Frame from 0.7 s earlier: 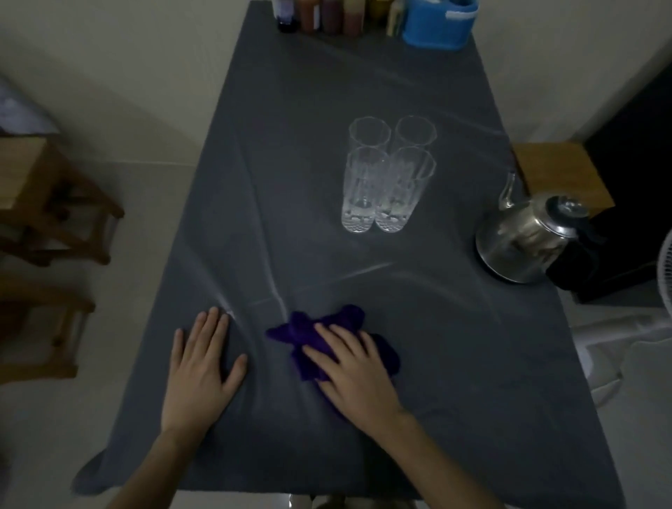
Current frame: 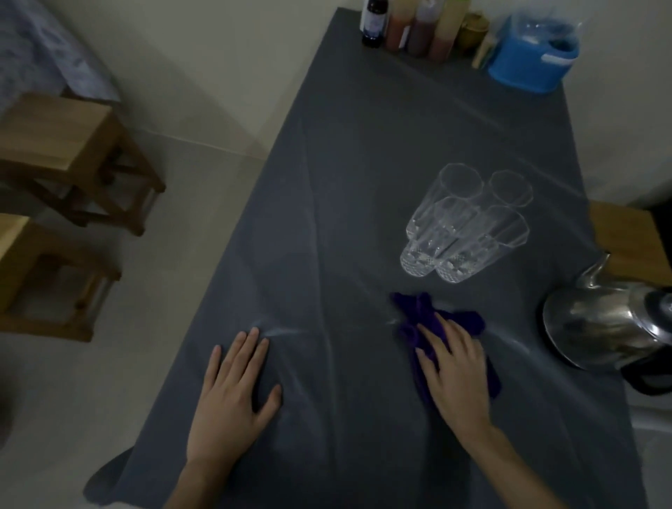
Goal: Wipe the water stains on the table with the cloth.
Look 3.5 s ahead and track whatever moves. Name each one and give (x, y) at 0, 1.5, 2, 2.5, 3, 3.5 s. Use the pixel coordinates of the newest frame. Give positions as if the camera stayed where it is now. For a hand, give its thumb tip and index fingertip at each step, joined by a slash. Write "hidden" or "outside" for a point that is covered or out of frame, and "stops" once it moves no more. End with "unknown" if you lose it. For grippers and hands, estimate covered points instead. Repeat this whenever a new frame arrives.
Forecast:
purple cloth: (446, 344) (333, 460) (563, 469) (436, 485) (582, 497) (510, 493)
left hand: (279, 387)/(266, 342) (245, 418)/(239, 372) (258, 406)/(240, 376) (363, 404)/(351, 369) (391, 429)/(372, 385) (389, 438)/(369, 391)
right hand: (422, 349)/(423, 329) (343, 508)/(320, 480) (529, 473)/(534, 447) outside/(422, 497) (547, 502)/(547, 471) outside/(484, 488)

